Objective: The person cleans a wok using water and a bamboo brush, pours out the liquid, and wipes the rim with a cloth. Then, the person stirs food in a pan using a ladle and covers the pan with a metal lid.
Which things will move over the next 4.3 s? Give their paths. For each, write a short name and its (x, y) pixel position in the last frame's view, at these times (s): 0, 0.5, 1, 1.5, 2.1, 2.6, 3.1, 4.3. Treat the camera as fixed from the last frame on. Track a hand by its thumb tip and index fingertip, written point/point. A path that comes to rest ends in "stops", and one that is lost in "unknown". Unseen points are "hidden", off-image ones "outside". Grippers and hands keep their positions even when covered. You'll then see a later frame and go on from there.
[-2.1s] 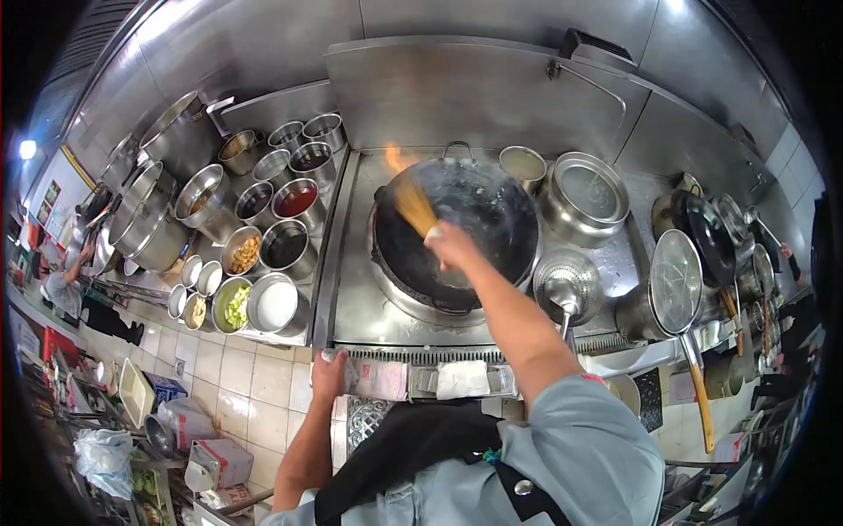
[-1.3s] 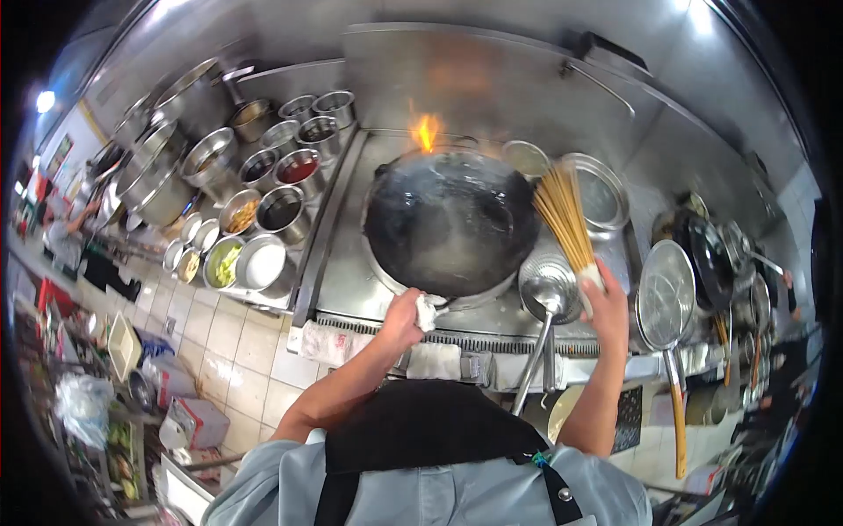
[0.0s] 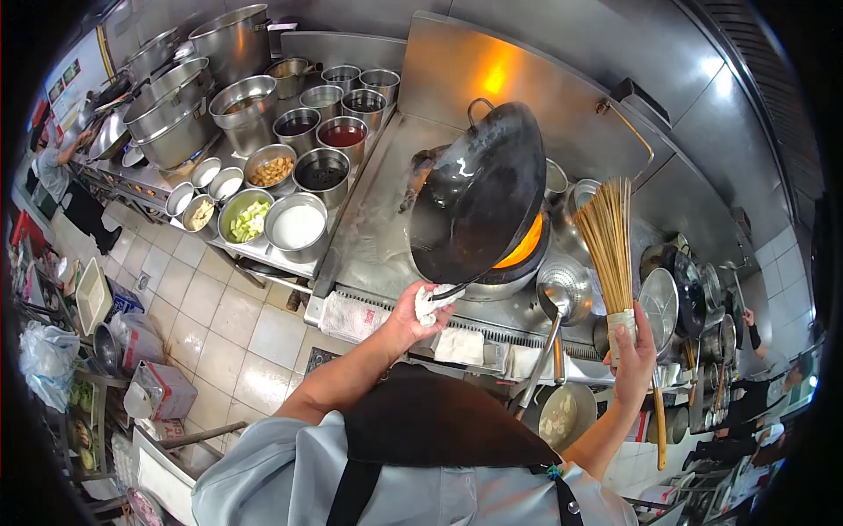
large black wok: (479, 195) (483, 209) (485, 216) (485, 216) (485, 216) (485, 216) (490, 216) (482, 214)
bamboo wok brush: (613, 263) (600, 237) (396, 276) (541, 330) (367, 274) (383, 275) stops
crumpled white cloth: (432, 302) (454, 287) (358, 311) (351, 304) (315, 351) (330, 339) (441, 277) (387, 305)
long steel ladle with wooden grip: (547, 342) (547, 342) (547, 342) (547, 342) (547, 342) (545, 344) (606, 253) (619, 216)
left hand: (431, 285)/(452, 288) (451, 270)/(459, 272) (353, 284)/(340, 287) (342, 279)/(333, 283) (298, 327)/(318, 332) (323, 308)/(340, 320) (442, 250)/(455, 258) (377, 271)/(391, 281)
right hand: (622, 323)/(635, 302) (614, 284)/(617, 268) (431, 299)/(425, 273) (568, 334)/(564, 319) (368, 319)/(375, 304) (514, 398)/(520, 401) (602, 264)/(600, 266) (635, 218)/(637, 221)

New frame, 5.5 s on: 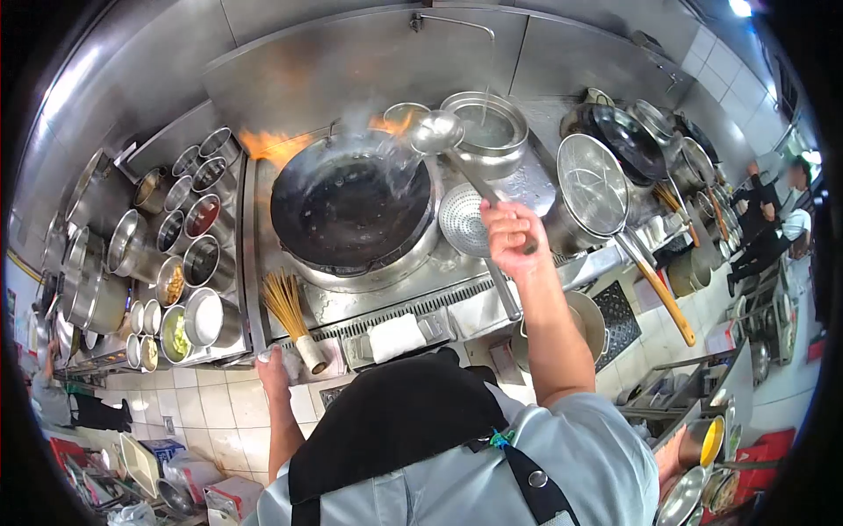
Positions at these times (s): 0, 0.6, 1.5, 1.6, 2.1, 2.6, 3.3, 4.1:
long steel ladle with wooden grip: (468, 174) (488, 275) (480, 280) (484, 280) (505, 151) (501, 157) (474, 210) (484, 174)
right hand: (503, 204)/(495, 203) (480, 339)/(490, 330) (455, 340)/(470, 324) (481, 352)/(496, 345) (491, 176)/(494, 181) (527, 175)/(523, 175) (482, 297)/(483, 284) (477, 204)/(480, 202)

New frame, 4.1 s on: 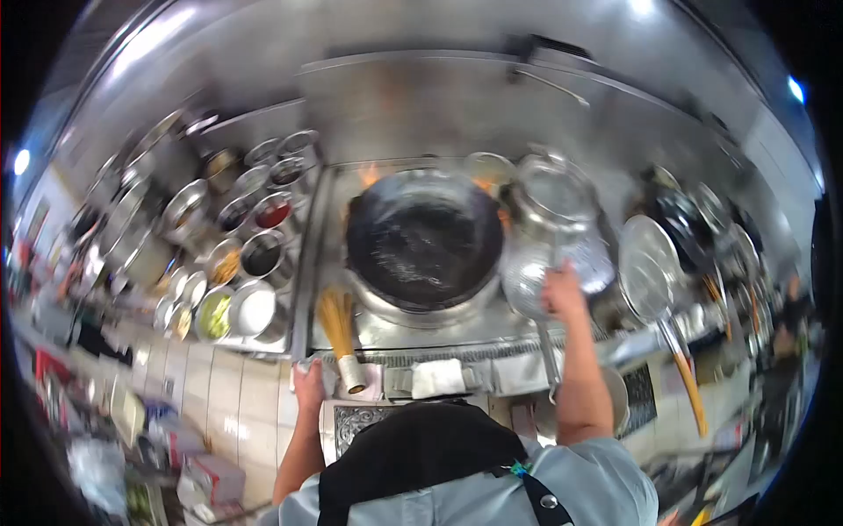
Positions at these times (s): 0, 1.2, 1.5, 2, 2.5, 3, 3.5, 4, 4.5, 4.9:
bamboo wok brush: (340, 335) (340, 335) (340, 335) (346, 314) (486, 234) (433, 270) (446, 266) (411, 243) (415, 266) (421, 282)
crumpled white cloth: (319, 376) (309, 408) (297, 436) (320, 429) (452, 342) (425, 314) (448, 331) (299, 359) (292, 407) (306, 419)
long steel ladle with wooden grip: (556, 243) (459, 294) (444, 301) (444, 301) (440, 285) (410, 275) (430, 302) (332, 312) (309, 352) (320, 355)
left hand: (317, 360)/(310, 357) (292, 395)/(303, 390) (281, 424)/(294, 419) (316, 409)/(321, 406) (456, 339)/(457, 314) (426, 289)/(421, 287) (446, 347)/(450, 332) (288, 348)/(295, 341) (278, 399)/(283, 392) (287, 406)/(300, 402)
right hand: (545, 271)/(548, 270) (490, 340)/(484, 335) (359, 376)/(360, 352) (368, 366)/(382, 323) (495, 289)/(505, 252) (475, 283)/(462, 264) (468, 289)/(464, 278) (450, 281)/(448, 254) (442, 270)/(439, 262) (449, 300)/(446, 283)

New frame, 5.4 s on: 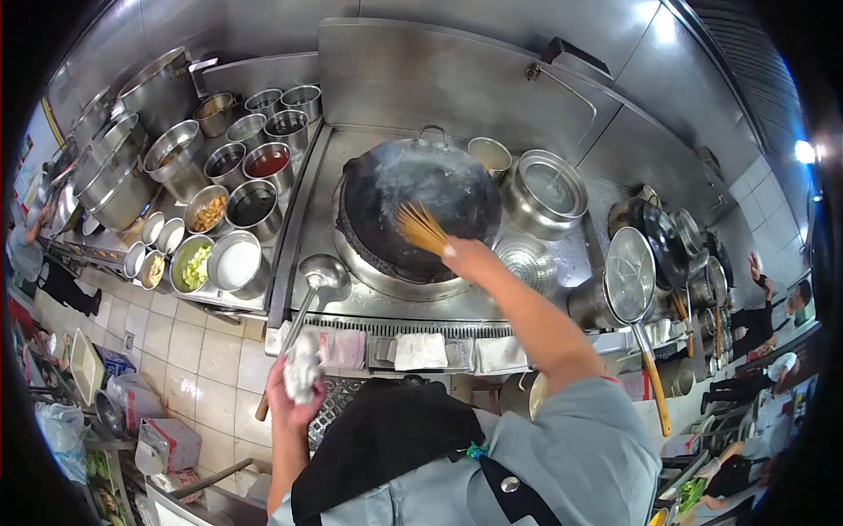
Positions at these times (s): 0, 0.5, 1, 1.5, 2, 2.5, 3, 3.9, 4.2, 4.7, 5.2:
large black wok: (423, 209) (423, 209) (423, 209) (423, 209) (424, 209) (430, 207) (431, 209) (418, 203) (451, 218) (418, 218) (420, 214)
bamboo wok brush: (428, 234) (400, 207) (399, 193) (394, 186) (477, 204) (444, 186) (483, 235) (518, 224) (514, 236) (516, 232) (393, 304)
crumpled white cloth: (303, 367) (303, 378) (314, 372) (345, 338) (409, 290) (381, 320) (408, 295) (360, 265) (378, 301) (375, 294) (380, 358)
left hand: (276, 354)/(301, 348) (277, 366)/(295, 357) (282, 344)/(311, 345) (325, 311)/(346, 314) (410, 276)/(400, 275) (365, 288)/(385, 298) (393, 271)/(412, 278) (366, 258)/(358, 246) (388, 305)/(376, 284) (374, 278)/(374, 273) (370, 330)/(385, 332)
right hand: (449, 260)/(452, 245) (417, 233)/(421, 223) (406, 223)/(414, 210) (391, 214)/(404, 205) (504, 216)/(502, 213) (464, 206)/(466, 196) (520, 252)/(514, 241) (539, 264)/(547, 247) (522, 276)/(534, 262) (531, 272)/(535, 258) (442, 328)/(429, 315)

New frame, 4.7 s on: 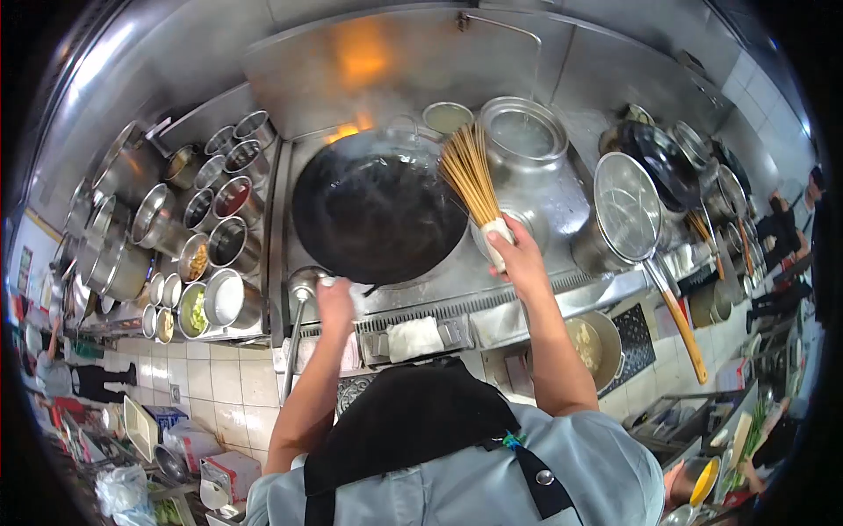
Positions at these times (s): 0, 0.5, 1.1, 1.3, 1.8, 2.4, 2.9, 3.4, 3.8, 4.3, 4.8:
bamboo wok brush: (477, 193) (369, 300) (323, 312) stops
crumpled white cloth: (349, 295) (371, 354) (311, 409) (313, 408) (290, 401) (365, 312) (384, 287) (324, 341) (306, 353) stops
long steel ladle with wooden grip: (296, 331) (296, 331) (296, 331) (303, 314) (484, 212) (528, 155) (506, 168) (554, 119) (534, 142) (572, 138) (560, 194)
left hand: (343, 280)/(345, 274) (349, 331)/(366, 329) (285, 400)/(300, 392) (296, 395)/(302, 379) (264, 382)/(286, 379) (346, 287)/(371, 284) (377, 261)/(382, 262) (305, 309)/(321, 310) (283, 331)/(298, 331) (290, 319)/(305, 320) (288, 325)/(302, 327)
right hand: (490, 235)/(499, 217) (404, 318)/(397, 305) (297, 370)/(311, 365) (290, 353)/(297, 349) (481, 262)/(481, 256) (537, 168)/(538, 170) (529, 208)/(521, 206) (561, 111)/(567, 116) (533, 155)/(532, 160) (570, 149)/(568, 150) (535, 224)/(540, 226)

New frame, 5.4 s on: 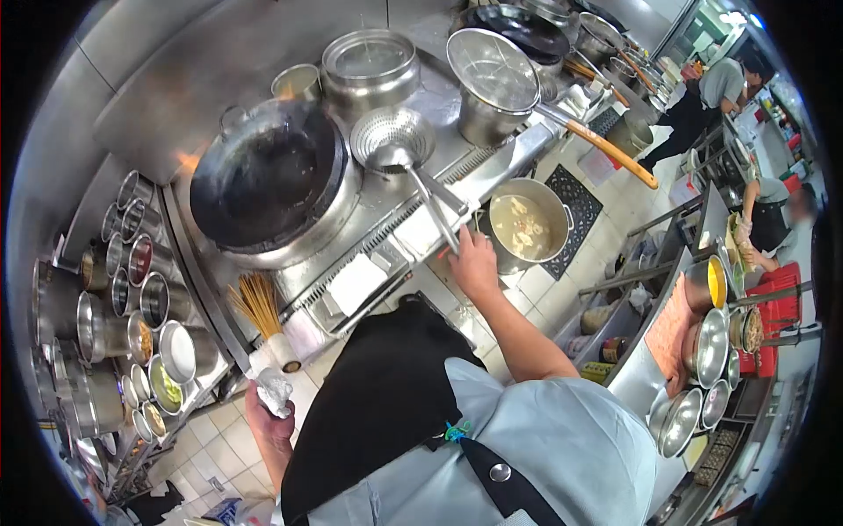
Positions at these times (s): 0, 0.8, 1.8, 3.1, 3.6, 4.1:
crumpled white cloth: (274, 392) (264, 367) (264, 367) (250, 395) (268, 365) (268, 365)
left hand: (252, 379)/(264, 376) (327, 472)/(327, 478) (293, 406)/(295, 408) (246, 392)/(239, 382) (283, 400)/(274, 408) (388, 439)/(392, 440)
right hand: (454, 254)/(465, 228) (416, 270)/(411, 271) (360, 313)/(353, 317) (480, 369)/(486, 374) (424, 324)/(432, 324) (394, 338)/(402, 335)

